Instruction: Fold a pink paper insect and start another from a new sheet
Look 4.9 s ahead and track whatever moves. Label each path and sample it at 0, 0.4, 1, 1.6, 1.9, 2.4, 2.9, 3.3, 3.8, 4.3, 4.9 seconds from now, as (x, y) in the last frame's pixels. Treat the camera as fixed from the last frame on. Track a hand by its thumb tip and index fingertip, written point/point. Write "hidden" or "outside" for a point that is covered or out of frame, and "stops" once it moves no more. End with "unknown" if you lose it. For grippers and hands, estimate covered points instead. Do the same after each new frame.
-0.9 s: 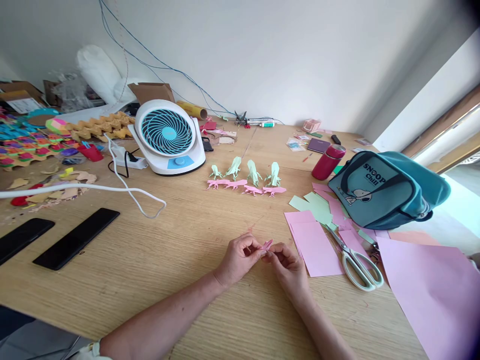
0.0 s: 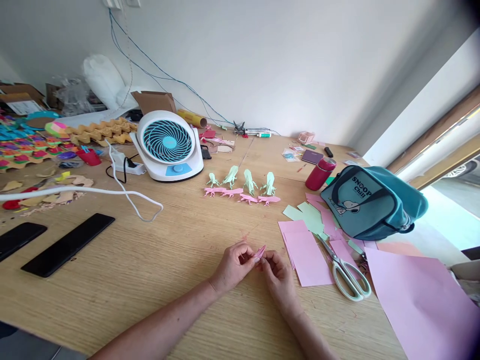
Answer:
small pink folded paper insect: (260, 253) (259, 254) (258, 252) (259, 252) (259, 252) (260, 248) (267, 245) (267, 247) (266, 247) (268, 248) (265, 252)
left hand: (263, 253)/(255, 264) (262, 253)/(254, 264) (259, 255)/(253, 262) (259, 256)/(253, 264) (259, 256)/(252, 263) (264, 250)/(254, 260) (271, 248)/(263, 255) stops
right hand: (261, 259)/(257, 260) (260, 259)/(256, 260) (260, 259)/(255, 258) (260, 259)/(257, 261) (260, 259)/(257, 261) (262, 255)/(259, 257) (269, 252)/(268, 253) (269, 253)/(267, 254) (269, 253)/(267, 255) stops

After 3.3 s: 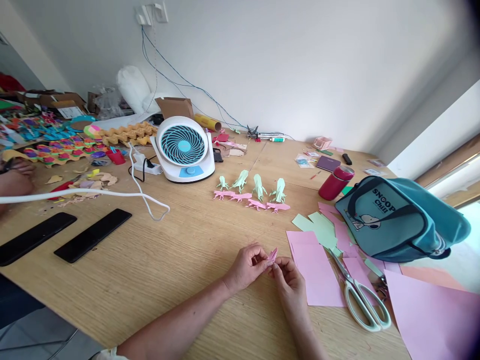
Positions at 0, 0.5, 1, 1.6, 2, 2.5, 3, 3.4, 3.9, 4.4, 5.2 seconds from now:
small pink folded paper insect: (272, 257) (272, 257) (273, 258) (270, 263) (271, 262) (270, 264) (271, 269) (268, 269) (265, 274) (268, 272) (267, 270)
right hand: (274, 264)/(272, 264) (274, 264)/(273, 266) (275, 264)/(274, 266) (273, 267)/(272, 269) (272, 267)/(270, 270) (268, 270)/(265, 276) (266, 271)/(267, 284) (265, 271)/(267, 286) (261, 274)/(265, 288) (265, 272)/(268, 285) (265, 271)/(267, 284)

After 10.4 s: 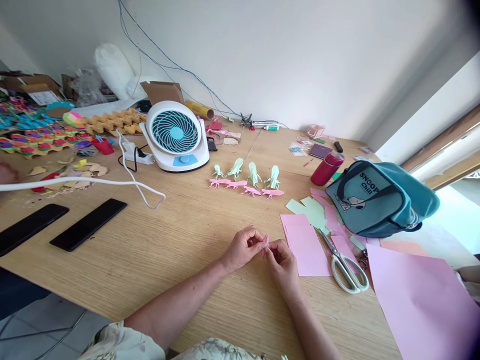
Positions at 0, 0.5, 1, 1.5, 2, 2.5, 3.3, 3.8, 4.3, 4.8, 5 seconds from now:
right hand: (265, 247)/(265, 256) (265, 247)/(265, 256) (265, 248)/(266, 255) (264, 248)/(265, 257) (264, 249)/(265, 257) (268, 246)/(268, 252) (267, 247)/(265, 250) (272, 245)/(271, 245) stops

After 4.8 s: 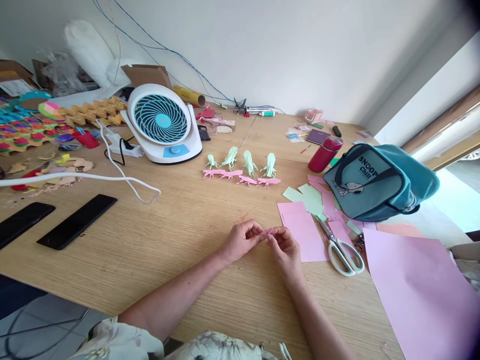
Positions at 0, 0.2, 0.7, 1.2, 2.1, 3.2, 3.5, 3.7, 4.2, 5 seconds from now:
small pink folded paper insect: (265, 234) (266, 236) (260, 242) (256, 261) stops
left hand: (269, 236)/(262, 238) (270, 238)/(260, 237) (263, 244)/(253, 245) (256, 266)/(252, 269) (251, 274)/(260, 263) (245, 277)/(258, 265) (248, 276)/(259, 264) (249, 275)/(260, 265) (250, 275)/(262, 262) (249, 276)/(257, 266)
right hand: (269, 235)/(271, 235) (268, 234)/(270, 236) (263, 242)/(265, 241) (259, 258)/(261, 261) (266, 256)/(265, 261) (261, 257)/(263, 260) (262, 259)/(262, 262) (262, 258)/(262, 264) (264, 265)/(264, 271) (261, 260)/(255, 263)

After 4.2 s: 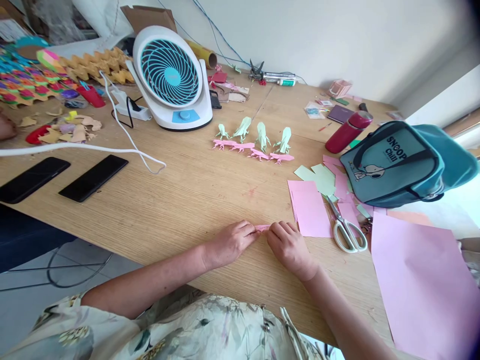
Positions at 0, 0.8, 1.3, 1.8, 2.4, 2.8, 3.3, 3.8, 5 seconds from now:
right hand: (268, 234)/(267, 240) (266, 230)/(260, 231) (263, 227)/(263, 232) (268, 241)/(258, 235) (271, 246)/(259, 234) (272, 245)/(259, 234) (272, 245)/(260, 234) (273, 245)/(260, 233) (275, 249)/(262, 237)

